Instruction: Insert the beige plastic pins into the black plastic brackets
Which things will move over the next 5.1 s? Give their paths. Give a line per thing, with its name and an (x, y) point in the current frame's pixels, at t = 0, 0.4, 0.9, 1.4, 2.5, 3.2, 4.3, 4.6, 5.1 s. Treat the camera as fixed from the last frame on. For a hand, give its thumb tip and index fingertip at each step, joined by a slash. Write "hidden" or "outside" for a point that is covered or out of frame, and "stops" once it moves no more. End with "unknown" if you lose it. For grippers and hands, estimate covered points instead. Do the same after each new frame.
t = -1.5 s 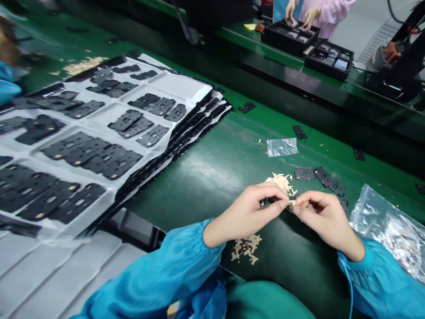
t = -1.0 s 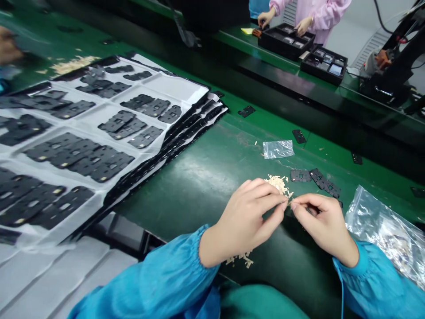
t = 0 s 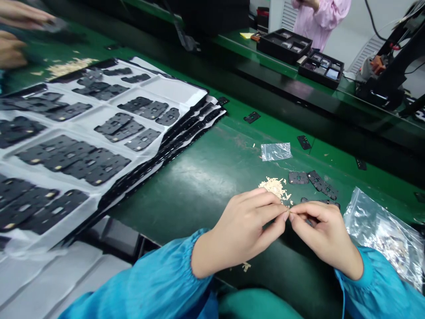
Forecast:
black plastic bracket: (252, 117) (252, 117) (252, 117) (252, 117) (271, 124) (295, 193) (295, 181) (294, 180) (297, 181)
small beige pin: (290, 211) (288, 212) (290, 201) (290, 205) (292, 186) (304, 168) (307, 190) stops
left hand: (286, 212)/(289, 218) (280, 205)/(281, 213) (281, 208)/(290, 204) (280, 204)/(286, 206) (271, 128)/(265, 124) (278, 191)/(287, 194) (293, 186)/(288, 171) (292, 184)/(292, 165) (292, 188)/(294, 167)
right hand: (292, 216)/(287, 223) (294, 217)/(288, 224) (291, 208)/(288, 207) (294, 214)/(289, 208) (298, 214)/(293, 190) (301, 189)/(303, 172) (313, 192)/(312, 196) (313, 191)/(314, 198) (312, 193)/(313, 203)

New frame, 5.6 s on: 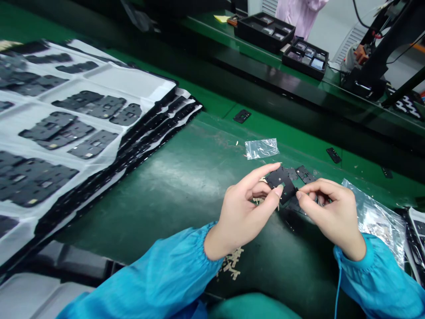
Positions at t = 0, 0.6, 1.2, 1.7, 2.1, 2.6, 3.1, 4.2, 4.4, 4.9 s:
black plastic bracket: (281, 183) (282, 186) (281, 187) (282, 188) (283, 188) (281, 186) (283, 186) (293, 190) (294, 189) (316, 150)
left hand: (279, 189)/(282, 165) (280, 191)/(283, 167) (279, 191)/(283, 166) (280, 192)/(284, 167) (280, 193)/(284, 167) (279, 189)/(280, 163) (279, 188)/(279, 163) (288, 189)/(291, 174) (287, 187)/(291, 174) (267, 181)/(262, 160)
right hand: (302, 194)/(298, 199) (303, 198)/(298, 203) (303, 197)/(298, 203) (302, 200)/(299, 204) (299, 199)/(300, 205) (299, 191)/(303, 200) (293, 198)/(294, 203) (294, 196)/(293, 207) (287, 201)/(290, 210) (306, 167)/(307, 179)

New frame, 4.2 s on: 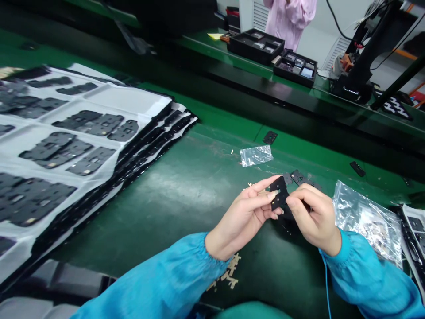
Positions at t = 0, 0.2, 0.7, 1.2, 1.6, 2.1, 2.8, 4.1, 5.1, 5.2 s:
black plastic bracket: (279, 193) (281, 192) (305, 154) (310, 157) stops
small beige pin: hidden hidden hidden hidden (241, 260) (249, 246) (264, 216) (270, 206) (269, 216) (263, 215)
left hand: (280, 193)/(284, 178) (279, 191)/(283, 178) (261, 187)/(256, 167) (234, 265)/(233, 260) (235, 265)/(232, 261) (242, 248)/(245, 245) (258, 215)/(263, 222) (262, 212)/(268, 217) (258, 222)/(265, 230) (255, 221)/(260, 228)
right hand: (286, 200)/(286, 210) (280, 205)/(284, 214) (299, 171)/(301, 183) (247, 261)/(245, 262) (248, 260)/(248, 259) (253, 246)/(258, 251) (272, 218)/(268, 226) (277, 210)/(273, 212) (281, 216)/(275, 225) (281, 213)/(278, 222)

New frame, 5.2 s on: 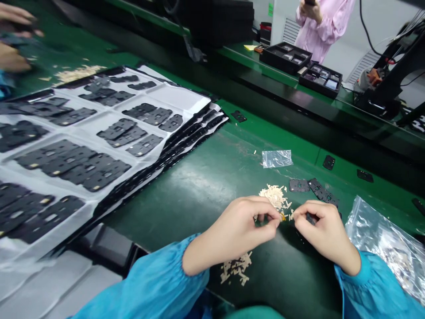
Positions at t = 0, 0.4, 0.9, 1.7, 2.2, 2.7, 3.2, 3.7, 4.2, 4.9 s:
black plastic bracket: (329, 162) (329, 162) (340, 164) (360, 167) stops
black plastic bracket: (238, 116) (238, 116) (238, 116) (238, 116) (238, 116) (259, 152) (296, 216) (279, 207) (278, 219) (278, 205)
small beige pin: (283, 217) (285, 225) (292, 216) hidden hidden hidden hidden (294, 210) (291, 215) (289, 219)
left hand: (275, 221)/(280, 229) (279, 225)/(278, 231) (284, 217)/(288, 220) (252, 143)/(249, 140) (250, 106)/(245, 104) unknown
right hand: (298, 218)/(294, 227) (288, 227)/(290, 225) (336, 165)/(349, 159) (353, 168)/(362, 161) (359, 225)/(359, 210) (330, 217)/(332, 204) (299, 215)/(308, 194) (298, 212)/(296, 217) (291, 217)/(290, 224) (291, 226)/(288, 232)

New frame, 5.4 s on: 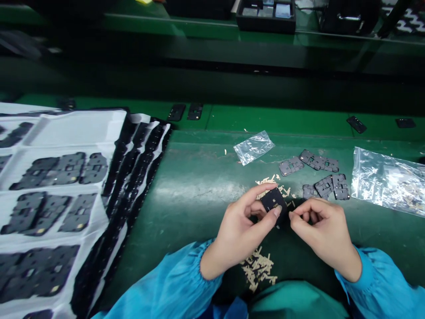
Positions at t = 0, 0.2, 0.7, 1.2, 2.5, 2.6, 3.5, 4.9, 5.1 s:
black plastic bracket: (274, 206) (275, 207) (276, 208) (277, 209) (279, 206) (278, 205) (287, 210) (311, 127) (311, 127)
left hand: (277, 209)/(275, 187) (278, 211)/(277, 188) (280, 213)/(279, 190) (281, 215)/(280, 190) (279, 211)/(277, 186) (279, 212)/(277, 186) (284, 209)/(283, 189) (272, 256)/(272, 246) (272, 240)/(278, 247)
right hand: (295, 215)/(296, 225) (294, 215)/(296, 224) (293, 220)/(293, 223) (291, 220)/(294, 224) (288, 227)/(290, 223) (289, 221)/(291, 225) (285, 222)/(289, 224) (284, 240)/(286, 244) (282, 238)/(285, 240)

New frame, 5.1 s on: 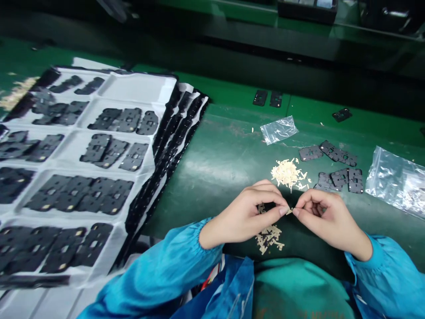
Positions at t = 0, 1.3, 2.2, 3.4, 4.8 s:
small beige pin: (290, 211) (298, 192) (301, 195) (298, 192) (305, 202)
left hand: (288, 208)/(293, 216) (297, 195)/(299, 202) (297, 197)/(300, 204) (296, 195)/(296, 202) (299, 166)/(309, 156)
right hand: (294, 211)/(297, 214) (302, 195)/(297, 202) (308, 197)/(302, 203) (305, 194)/(301, 193) (310, 201)/(310, 208)

